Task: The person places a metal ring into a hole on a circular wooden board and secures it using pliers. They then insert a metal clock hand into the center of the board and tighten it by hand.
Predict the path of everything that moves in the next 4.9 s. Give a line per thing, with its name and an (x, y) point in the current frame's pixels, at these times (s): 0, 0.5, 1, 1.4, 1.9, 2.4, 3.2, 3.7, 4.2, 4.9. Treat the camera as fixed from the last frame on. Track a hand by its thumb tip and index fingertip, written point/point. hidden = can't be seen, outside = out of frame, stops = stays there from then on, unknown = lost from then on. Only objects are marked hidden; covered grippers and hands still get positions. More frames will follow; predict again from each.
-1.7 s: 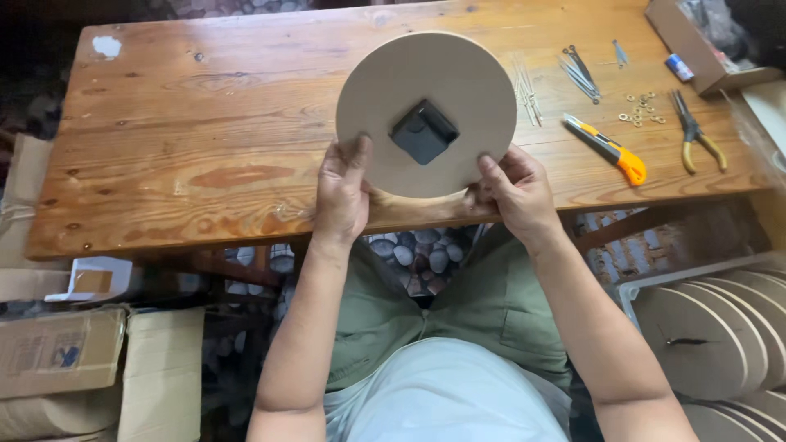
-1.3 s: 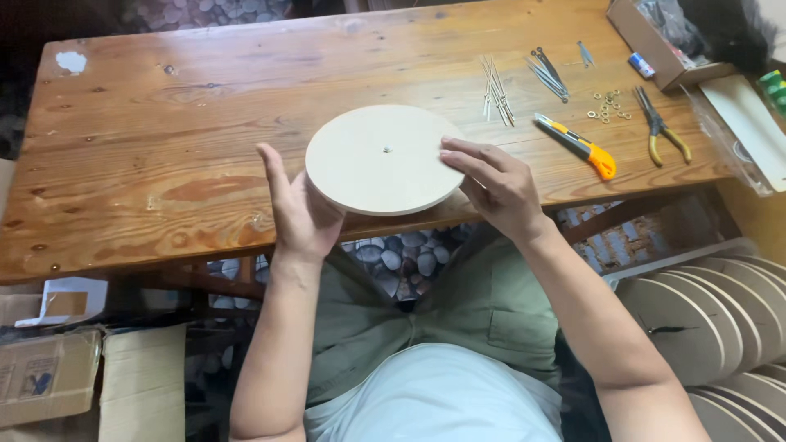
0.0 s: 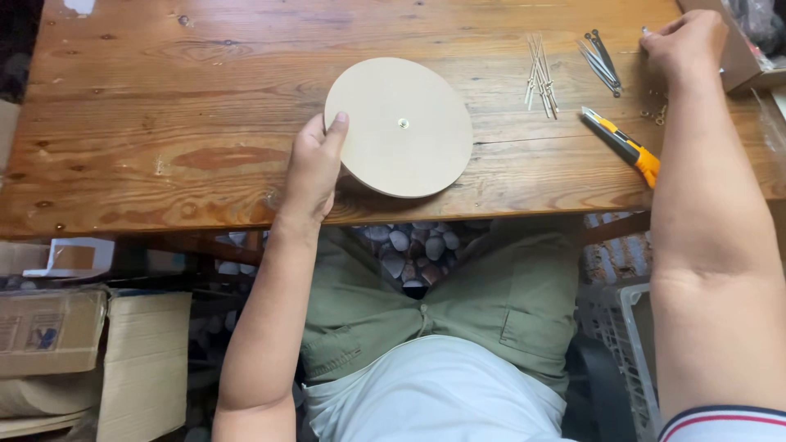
round wooden clock board: (399, 126) (397, 129) (399, 147) stops
short black metal clock hand: (647, 36) (582, 51) (465, 77) (428, 96) (417, 87) (432, 98) (437, 122) (439, 126) (438, 126) (432, 129)
left hand: (344, 115)/(354, 109) (355, 110)/(326, 153) (386, 85)/(385, 79) (428, 81)/(423, 87) (402, 69)/(401, 75) (418, 102)/(418, 97) (420, 125)/(418, 125) (424, 125)/(420, 130) (424, 126)/(421, 126) (417, 129)/(419, 129)
right hand: (642, 39)/(656, 40) outside/(652, 1) (466, 72)/(463, 83) (434, 96)/(439, 87) (468, 81)/(458, 77) (454, 100)/(456, 96) (453, 114)/(461, 114) (451, 117)/(460, 118) (449, 118)/(458, 119) (447, 122)/(448, 122)

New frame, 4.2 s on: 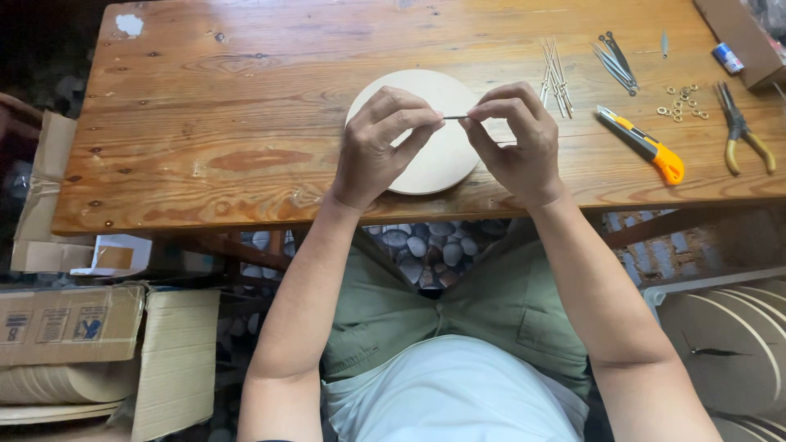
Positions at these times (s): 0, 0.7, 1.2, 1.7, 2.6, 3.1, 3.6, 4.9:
short black metal clock hand: (454, 118) (449, 121) (441, 115) (435, 122) (467, 111) (475, 106) (464, 111) (440, 126)
left hand: (440, 120)/(438, 121) (434, 125)/(436, 123) (414, 123)/(418, 124) (425, 125)/(424, 124) (419, 123)/(417, 121) (366, 96)/(355, 110) (372, 97)/(368, 98) (417, 134)/(418, 128)
right hand: (465, 114)/(473, 114) (463, 118)/(463, 117) (484, 108)/(482, 107) (442, 120)/(439, 120) (470, 113)/(469, 111) (481, 110)/(480, 110) (470, 117)/(469, 114) (437, 134)/(439, 127)

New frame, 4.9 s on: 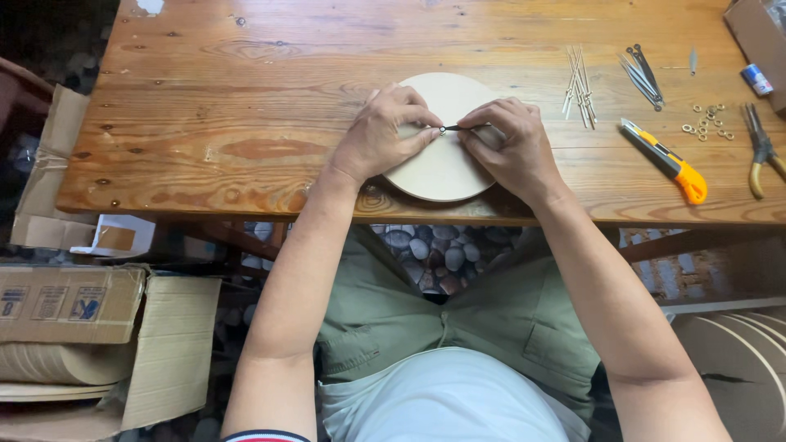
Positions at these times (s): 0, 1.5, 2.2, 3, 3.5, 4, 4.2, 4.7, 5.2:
right hand: (458, 137)/(460, 129) (455, 138)/(453, 128) (451, 128)/(448, 129) stops

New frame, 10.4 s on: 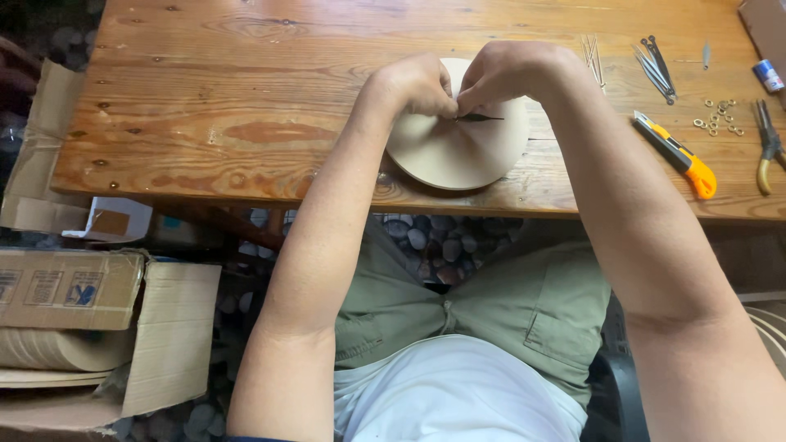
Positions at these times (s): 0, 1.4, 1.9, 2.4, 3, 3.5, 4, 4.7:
left hand: (448, 114)/(444, 113) (452, 116)/(444, 116) (448, 114)/(447, 117) (451, 122)/(449, 116) (450, 121)/(448, 115) (445, 127)/(442, 129) stops

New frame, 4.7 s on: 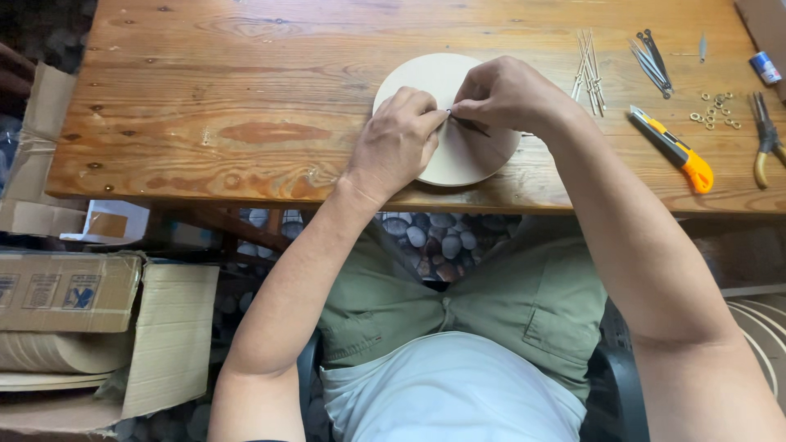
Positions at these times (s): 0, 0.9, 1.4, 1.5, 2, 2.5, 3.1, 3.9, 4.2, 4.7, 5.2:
left hand: (436, 126)/(435, 126) (428, 123)/(431, 126) (427, 121)/(431, 132) (420, 118)/(432, 132) (421, 118)/(432, 130) (422, 122)/(433, 131) (423, 121)/(435, 130) (431, 116)/(433, 128) stops

